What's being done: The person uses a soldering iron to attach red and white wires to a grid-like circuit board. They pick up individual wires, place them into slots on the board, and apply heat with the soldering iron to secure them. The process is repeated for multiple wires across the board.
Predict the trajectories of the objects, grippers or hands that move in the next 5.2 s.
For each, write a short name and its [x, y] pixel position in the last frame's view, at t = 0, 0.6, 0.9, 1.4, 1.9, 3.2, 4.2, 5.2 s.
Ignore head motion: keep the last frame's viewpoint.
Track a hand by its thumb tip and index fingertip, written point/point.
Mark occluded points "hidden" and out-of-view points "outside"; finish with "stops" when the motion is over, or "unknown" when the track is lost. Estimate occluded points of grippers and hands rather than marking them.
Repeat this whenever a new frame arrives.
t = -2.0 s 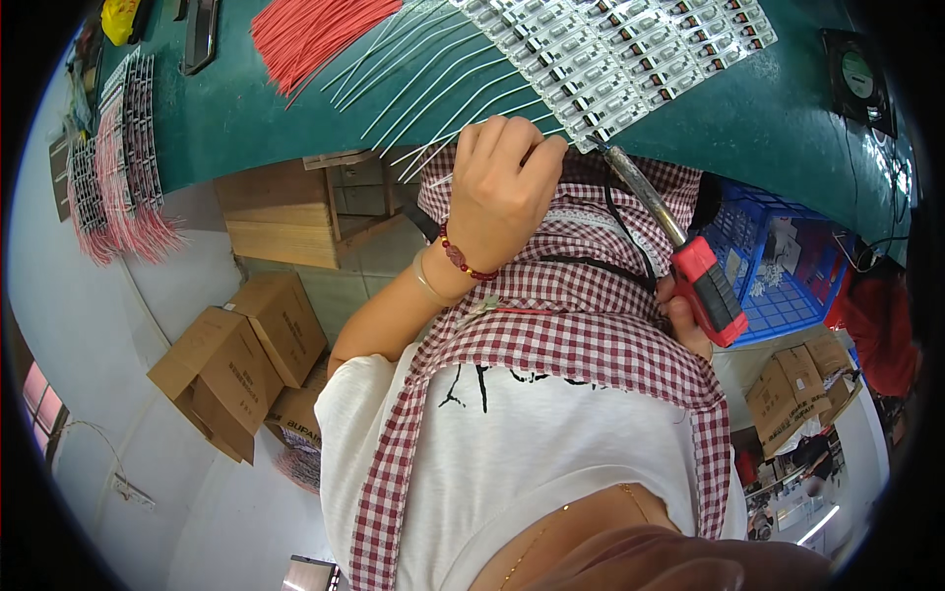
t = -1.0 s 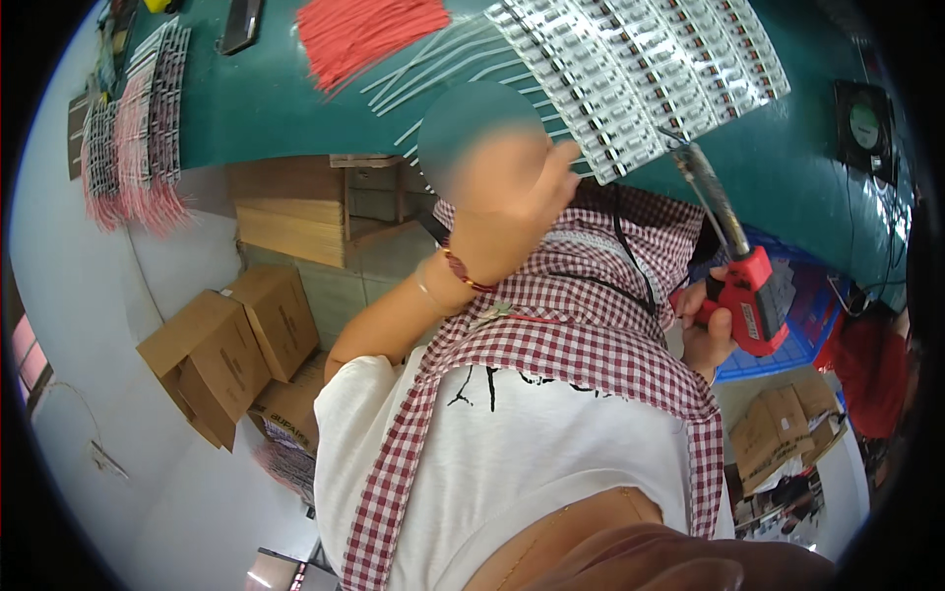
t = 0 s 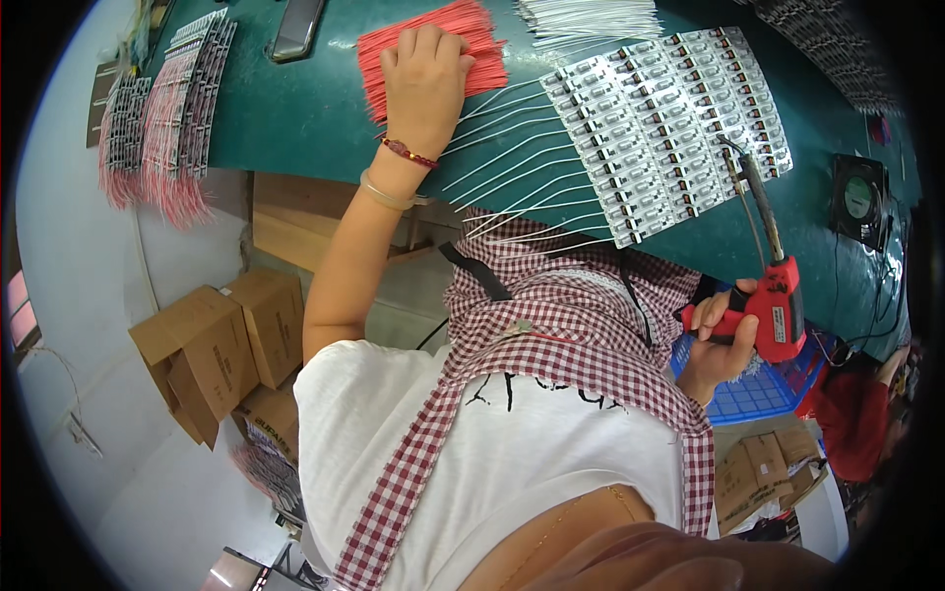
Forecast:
red soldering gun: [777, 285] [780, 282] [776, 273] [773, 271] [768, 271] [766, 265] stops
small bunch of red wires: [428, 53] [362, 31] [378, 76] [398, 82] [369, 177] [417, 106] [398, 45] [489, 100]
left hand: [468, 57]/[463, 49] [358, 30]/[373, 11] [376, 76]/[384, 43] [411, 85]/[420, 61] [376, 151]/[388, 130] [431, 100]/[440, 81] [432, 28]/[430, 27] [497, 109]/[510, 79]
right hand: [759, 321]/[745, 275] [762, 320]/[746, 273] [760, 312]/[741, 265] [756, 312]/[738, 265] [752, 313]/[733, 265] [751, 307]/[729, 257] stops

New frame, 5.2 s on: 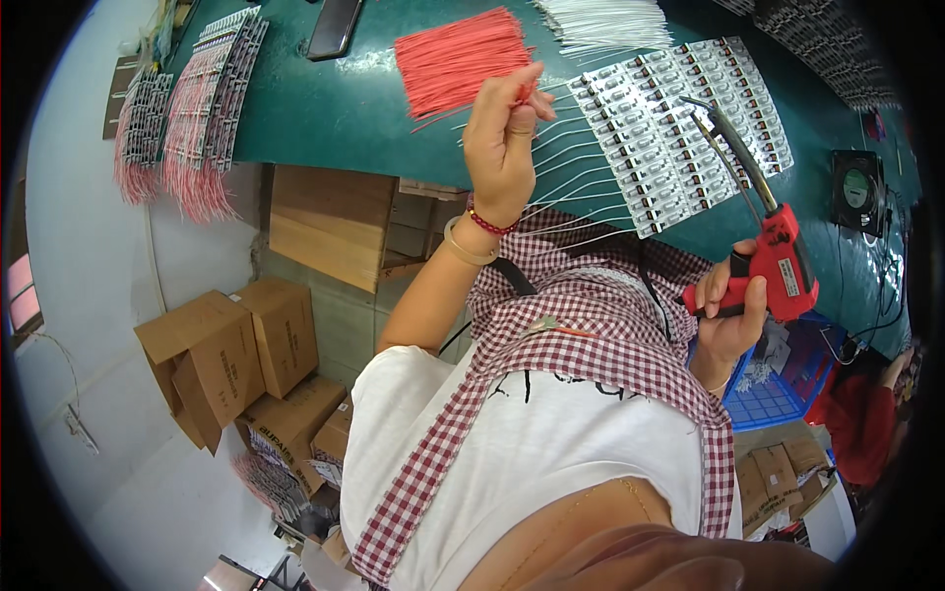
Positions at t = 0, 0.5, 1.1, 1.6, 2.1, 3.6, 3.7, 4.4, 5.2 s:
red soldering gun: [775, 242] [772, 239] [707, 205] [708, 221] [708, 224] [709, 258] [707, 258] [713, 263] [706, 275]
small bunch of red wires: [523, 95] [502, 133] [528, 137] [531, 141] [530, 141] [540, 153] [540, 154] [541, 152] [544, 166]
left hand: [531, 102]/[540, 77] [545, 124]/[556, 115] [553, 135]/[577, 114] [557, 136]/[581, 116] [560, 137]/[580, 117] [575, 154]/[594, 133] [575, 155]/[594, 134] [574, 154]/[593, 135] [580, 166]/[597, 147]
right hand: [767, 279]/[741, 239] [761, 280]/[741, 239] [687, 241]/[684, 226] [685, 258]/[686, 244] [681, 259]/[688, 244] [680, 288]/[685, 270] [677, 290]/[682, 273] [680, 295]/[688, 265] [669, 308]/[670, 297]

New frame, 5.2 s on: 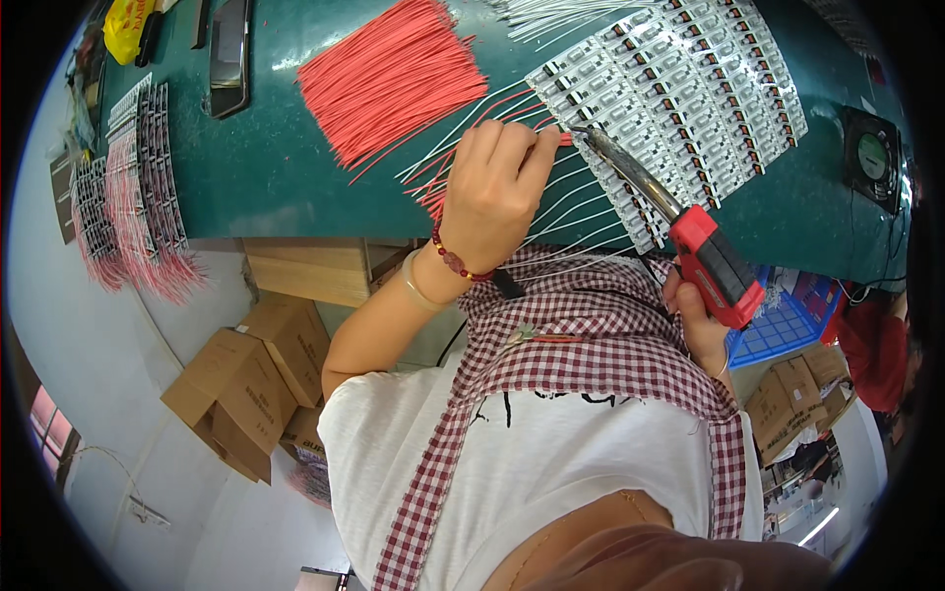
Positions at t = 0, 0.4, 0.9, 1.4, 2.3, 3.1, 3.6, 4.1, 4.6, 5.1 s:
red soldering gun: [703, 245] [701, 245] [697, 246] [706, 249] [714, 255] [703, 257] [706, 258] [730, 250] [711, 234] [700, 232]
small bunch of red wires: [495, 165] [494, 166] [494, 165] [495, 163] [496, 171] [501, 175] [501, 174] [364, 192] [499, 159] [491, 148]
left hand: [537, 154]/[553, 130] [537, 158]/[553, 133] [532, 155]/[554, 132] [532, 151]/[550, 131] [531, 156]/[548, 144] [533, 163]/[555, 145] [537, 160]/[558, 144] [376, 197]/[382, 184] [540, 137]/[540, 132] [527, 143]/[544, 127]
right hand: [665, 286]/[665, 273] [668, 284]/[671, 273] [662, 284]/[666, 265] [668, 286]/[666, 272] [683, 296]/[683, 253] [665, 292]/[667, 273] [668, 293]/[671, 273] [698, 292]/[694, 243] [681, 280]/[677, 233] [667, 276]/[672, 244]

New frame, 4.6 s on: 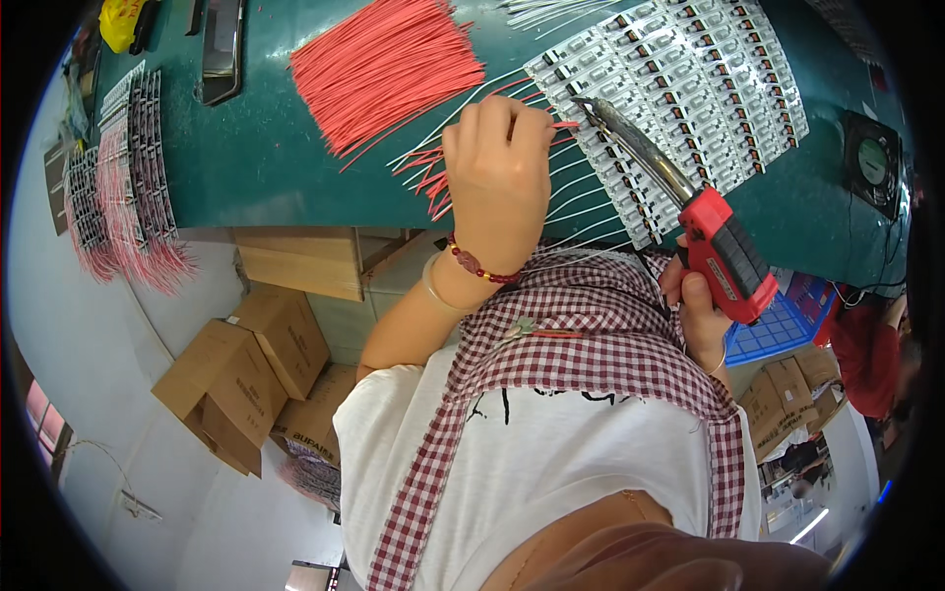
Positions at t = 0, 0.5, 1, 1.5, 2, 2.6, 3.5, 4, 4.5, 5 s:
red soldering gun: [713, 232] [701, 229] [705, 236] [712, 238] [730, 254] [704, 264] [711, 272] [714, 271] [703, 269] [704, 275]
small bunch of red wires: [498, 148] [489, 137] [490, 134] [488, 135] [500, 150] [509, 172] [508, 169] [504, 166] [514, 182] [512, 181]
left hand: [540, 127]/[540, 121] [527, 133]/[545, 117] [527, 127]/[545, 113] [527, 127]/[546, 113] [534, 138]/[553, 125] [545, 164]/[569, 146] [544, 160]/[568, 142] [540, 150]/[555, 138] [549, 170]/[574, 150] [547, 167]/[570, 152]
right hand: [682, 277]/[678, 230] [667, 273]/[672, 242] [666, 276]/[677, 237] [668, 279]/[682, 234] [696, 298]/[693, 242] [665, 298]/[664, 281] [670, 307]/[671, 284] [674, 309]/[673, 282] [664, 304]/[665, 284] [664, 309]/[669, 288]

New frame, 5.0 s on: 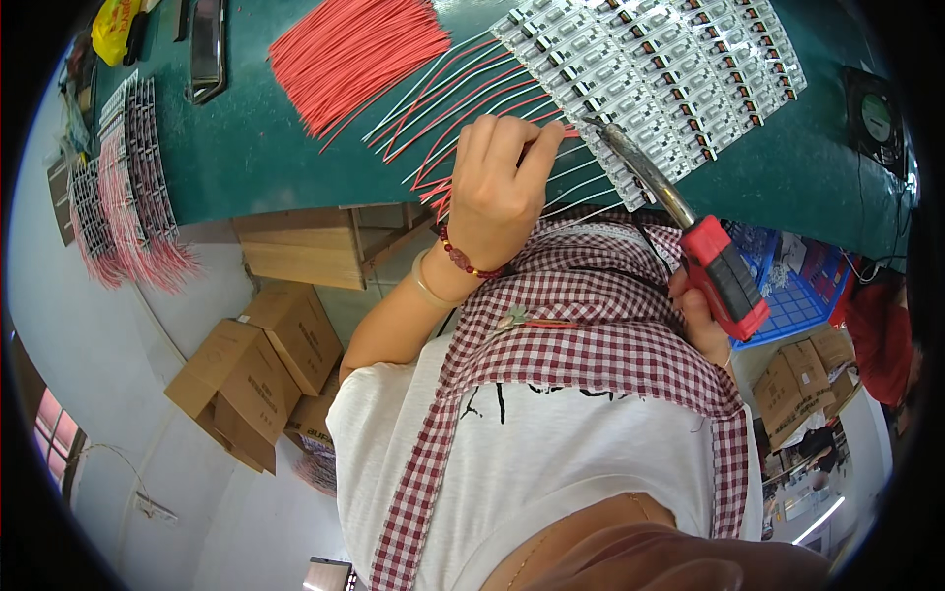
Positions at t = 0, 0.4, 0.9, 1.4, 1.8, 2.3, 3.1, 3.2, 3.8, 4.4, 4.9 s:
red soldering gun: [712, 254] [703, 249] [718, 251] [697, 240] [708, 244] [714, 250] [701, 251] [703, 251] [717, 261] stops

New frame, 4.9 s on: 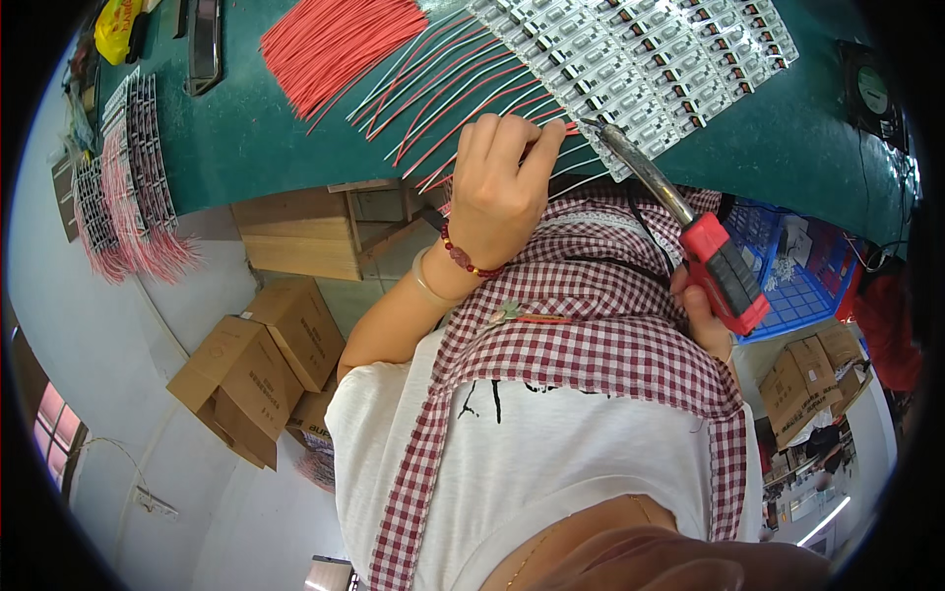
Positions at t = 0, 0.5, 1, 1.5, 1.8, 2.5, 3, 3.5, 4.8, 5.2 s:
red soldering gun: [712, 253] [703, 251] [720, 256] [705, 257] [718, 259] [712, 260] [759, 266] [912, 230] [712, 262] [707, 262]
left hand: [538, 145]/[560, 126] [538, 144]/[560, 125] [537, 136]/[554, 121] [548, 154]/[569, 134] [550, 153]/[570, 133] [551, 153]/[570, 135] [544, 148]/[567, 129] [532, 147]/[547, 136] [557, 159]/[575, 145] [554, 160]/[573, 143]
right hand: [672, 288]/[678, 266] [668, 280]/[674, 262] [683, 293]/[682, 273] [671, 284]/[676, 270] [676, 285]/[681, 273] [675, 284]/[679, 275] [731, 307]/[719, 262] [910, 237]/[903, 222] [673, 288]/[676, 278] [672, 291]/[676, 275]

